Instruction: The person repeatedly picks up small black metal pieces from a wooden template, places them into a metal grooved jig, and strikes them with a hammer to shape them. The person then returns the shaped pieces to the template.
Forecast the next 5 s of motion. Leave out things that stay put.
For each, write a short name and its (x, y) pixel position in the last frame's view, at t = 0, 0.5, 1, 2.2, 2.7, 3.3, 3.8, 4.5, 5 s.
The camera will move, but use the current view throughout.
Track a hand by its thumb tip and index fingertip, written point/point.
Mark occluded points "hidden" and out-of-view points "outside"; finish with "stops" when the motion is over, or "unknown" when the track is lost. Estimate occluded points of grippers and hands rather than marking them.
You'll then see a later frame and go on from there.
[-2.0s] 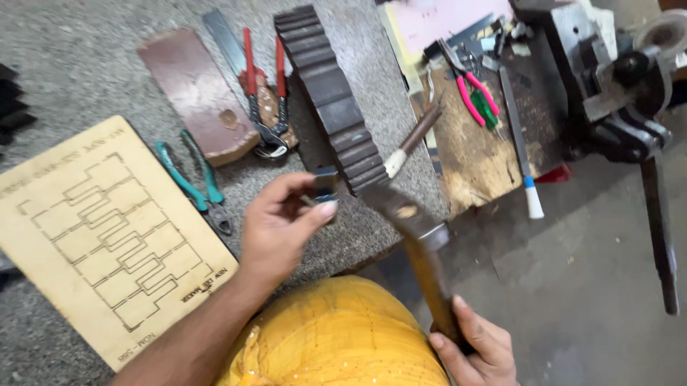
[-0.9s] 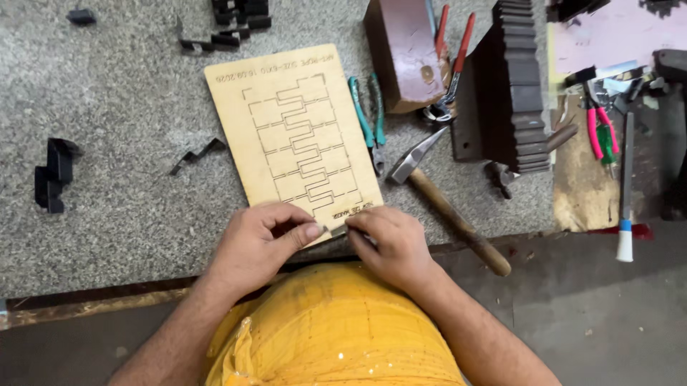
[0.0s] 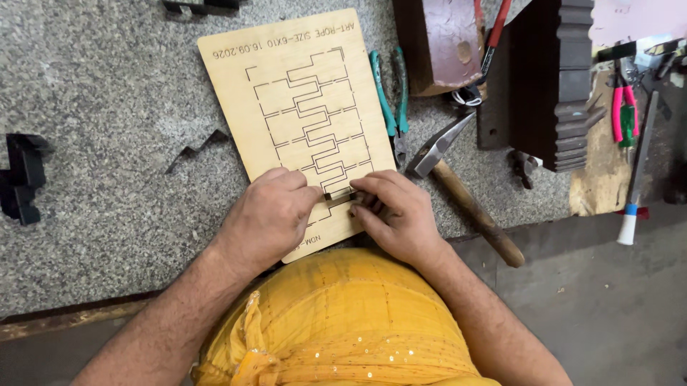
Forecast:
wooden-handled hammer: (459, 193) (459, 193) (459, 193) (613, 271) (585, 256) (571, 252) (572, 250) (567, 252) (580, 254)
bent black metal strip: (338, 196) (331, 194) (345, 207) (540, 174) (560, 165) stops
left hand: (306, 203)/(319, 197) (310, 202)/(317, 189) (336, 230)/(320, 185) (536, 190)/(536, 163) (560, 183)/(555, 149) (558, 183)/(558, 150) stops
right hand: (354, 210)/(354, 183) (353, 204)/(344, 191) (370, 212)/(369, 203) (596, 319)/(594, 291) (568, 315)/(575, 283) (562, 314)/(609, 281) (566, 315)/(613, 285) (562, 313)/(606, 282) (573, 316)/(619, 287)

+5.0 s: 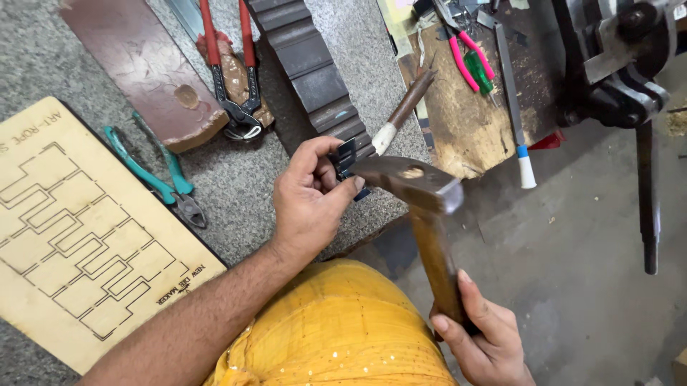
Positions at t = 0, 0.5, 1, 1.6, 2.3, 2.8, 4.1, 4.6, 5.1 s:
wooden-handled hammer: (434, 244) (446, 249) (305, 238) (303, 229) (303, 229) (303, 229) (303, 229) (306, 236) (358, 260)
bent black metal strip: (347, 161) (340, 172) (104, 274) (71, 319) (85, 303) (84, 305) (69, 285) (260, 184) (329, 95)
left hand: (359, 183)/(343, 149) (352, 195)/(333, 156) (120, 280)/(86, 244) (54, 335)/(33, 319) (54, 332)/(54, 326) (54, 329)/(53, 329) (93, 332)/(124, 304) (244, 204)/(247, 175) (312, 109)/(308, 100)
right hand: (440, 321)/(466, 277) (444, 341)/(477, 294) (359, 287)/(338, 262) (178, 332)/(161, 309) (128, 299)/(100, 279) (120, 307)/(94, 289) (109, 333)/(75, 311) (337, 276)/(338, 245) (389, 300)/(376, 263)

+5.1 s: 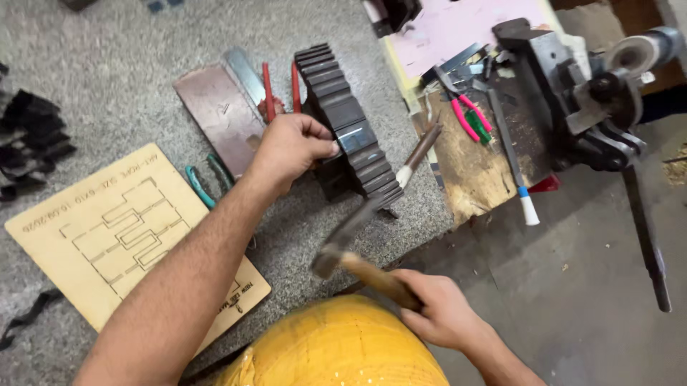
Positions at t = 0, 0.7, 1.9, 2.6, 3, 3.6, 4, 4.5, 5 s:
wooden-handled hammer: (374, 277) (385, 156) (388, 166) (328, 258) (305, 253) stops
bent black metal strip: (349, 137) (335, 138) (342, 135) (143, 296) (122, 343) (136, 322) (131, 321) (118, 321) (110, 326)
left hand: (335, 149)/(331, 142) (335, 145)/(332, 139) (335, 143)/(333, 137) (156, 296)/(146, 291) (112, 330)/(115, 298) (127, 324)/(139, 319) (130, 327)/(141, 326) (131, 326)/(138, 325) (116, 333)/(124, 317)
right hand: (403, 310)/(390, 277) (419, 190)/(397, 152) (418, 212)/(404, 170) (347, 294)/(336, 253) (315, 279)/(308, 253) (206, 316)/(189, 296) (197, 307)/(178, 287) (180, 307)/(159, 301) (185, 305)/(164, 300)

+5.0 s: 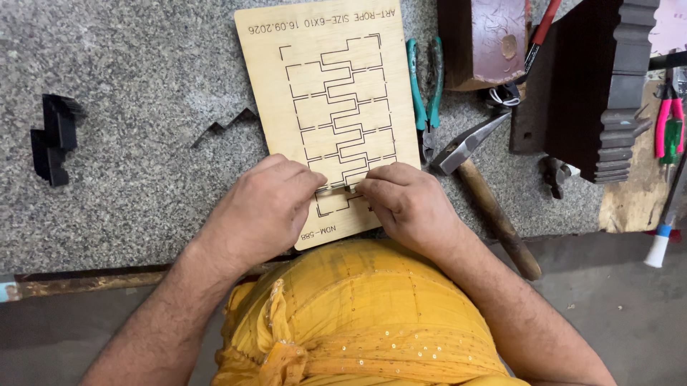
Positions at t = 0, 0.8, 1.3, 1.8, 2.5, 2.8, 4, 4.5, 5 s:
wooden-handled hammer: (484, 197) (484, 197) (484, 197) (484, 197) (484, 197) (484, 197) (484, 197) (484, 197) (489, 237)
bent black metal strip: (338, 189) (340, 191) (341, 200) (129, 162) (74, 142) (74, 142) (74, 142) hidden hidden
bent black metal strip: (223, 125) (223, 125) (223, 125) (223, 125) (227, 143) (312, 195) (356, 194) (439, 173) (588, 125)
left hand: (308, 194)/(321, 182) (315, 195)/(314, 201) (317, 212)/(317, 210) (117, 193)/(108, 203) (203, 155)/(194, 143) (283, 196)/(282, 190) (331, 200)/(336, 196) (443, 184)/(439, 163) (616, 118)/(597, 118)
right hand: (371, 198)/(359, 184) (370, 200)/(357, 189) (365, 206)/(354, 191) (370, 207)/(367, 185) (383, 209)/(382, 190) (392, 207)/(394, 192) (380, 207)/(378, 184) (448, 219)/(454, 189) (524, 300)/(531, 283)

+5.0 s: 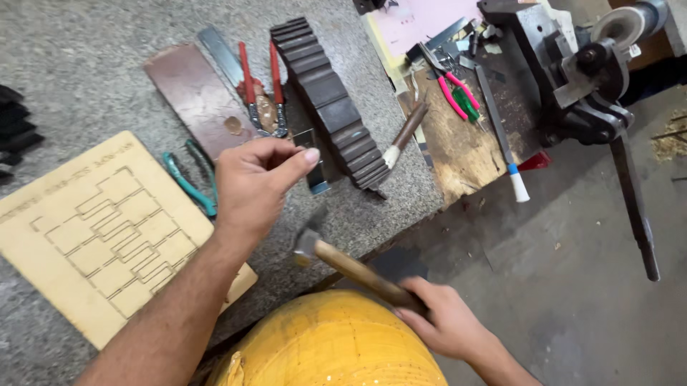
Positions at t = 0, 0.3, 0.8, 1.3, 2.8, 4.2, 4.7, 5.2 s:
wooden-handled hammer: (352, 269) (472, 261) (444, 235) (433, 246) (426, 238) (299, 244) (291, 243) (291, 243)
bent black metal strip: (311, 162) (360, 150) (359, 144) (354, 143) (360, 148) (78, 339) (90, 326) (99, 321)
left hand: (311, 154)/(306, 157) (354, 144)/(345, 149) (352, 148)/(344, 157) (353, 149)/(343, 158) (355, 150)/(343, 160) (119, 327)/(107, 301) (144, 320)/(140, 315) (144, 319)/(149, 312)
right hand: (401, 314)/(404, 293) (463, 321)/(467, 280) (452, 305)/(469, 257) (452, 309)/(462, 265) (449, 308)/(462, 259) (321, 285)/(313, 259) (262, 313)/(257, 295) (261, 310)/(256, 293)

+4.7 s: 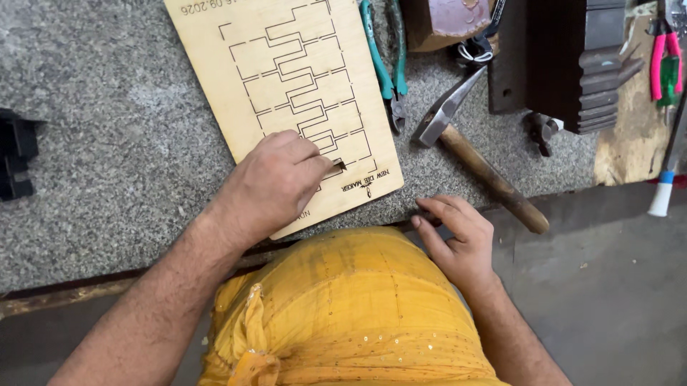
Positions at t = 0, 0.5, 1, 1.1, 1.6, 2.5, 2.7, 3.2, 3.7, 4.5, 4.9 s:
wooden-handled hammer: (476, 164) (476, 164) (476, 164) (476, 164) (476, 164) (476, 164) (476, 164) (476, 164) (476, 164) (663, 258) (633, 229)
bent black metal strip: (334, 167) (336, 169) (336, 171) (336, 172) (338, 171) (314, 167) (314, 170) (321, 176) (394, 184) (554, 124) (584, 113)
left hand: (326, 179)/(325, 172) (322, 177)/(329, 172) (318, 182)/(326, 176) (318, 182)/(325, 177) (321, 180)/(323, 181) (297, 179)/(294, 172) (296, 181)/(295, 175) (303, 203)/(299, 178) (382, 216)/(392, 183) (549, 150)/(550, 122) (581, 140)/(582, 106)
right hand: (416, 218)/(421, 199) (415, 215)/(420, 197) (414, 211)/(420, 193) (415, 211)/(419, 193) (413, 209)/(418, 191) (342, 180)/(333, 161) (343, 178)/(332, 166) (349, 185)/(338, 170) (449, 193)/(464, 177) (607, 305)/(625, 263) (590, 291)/(644, 252)

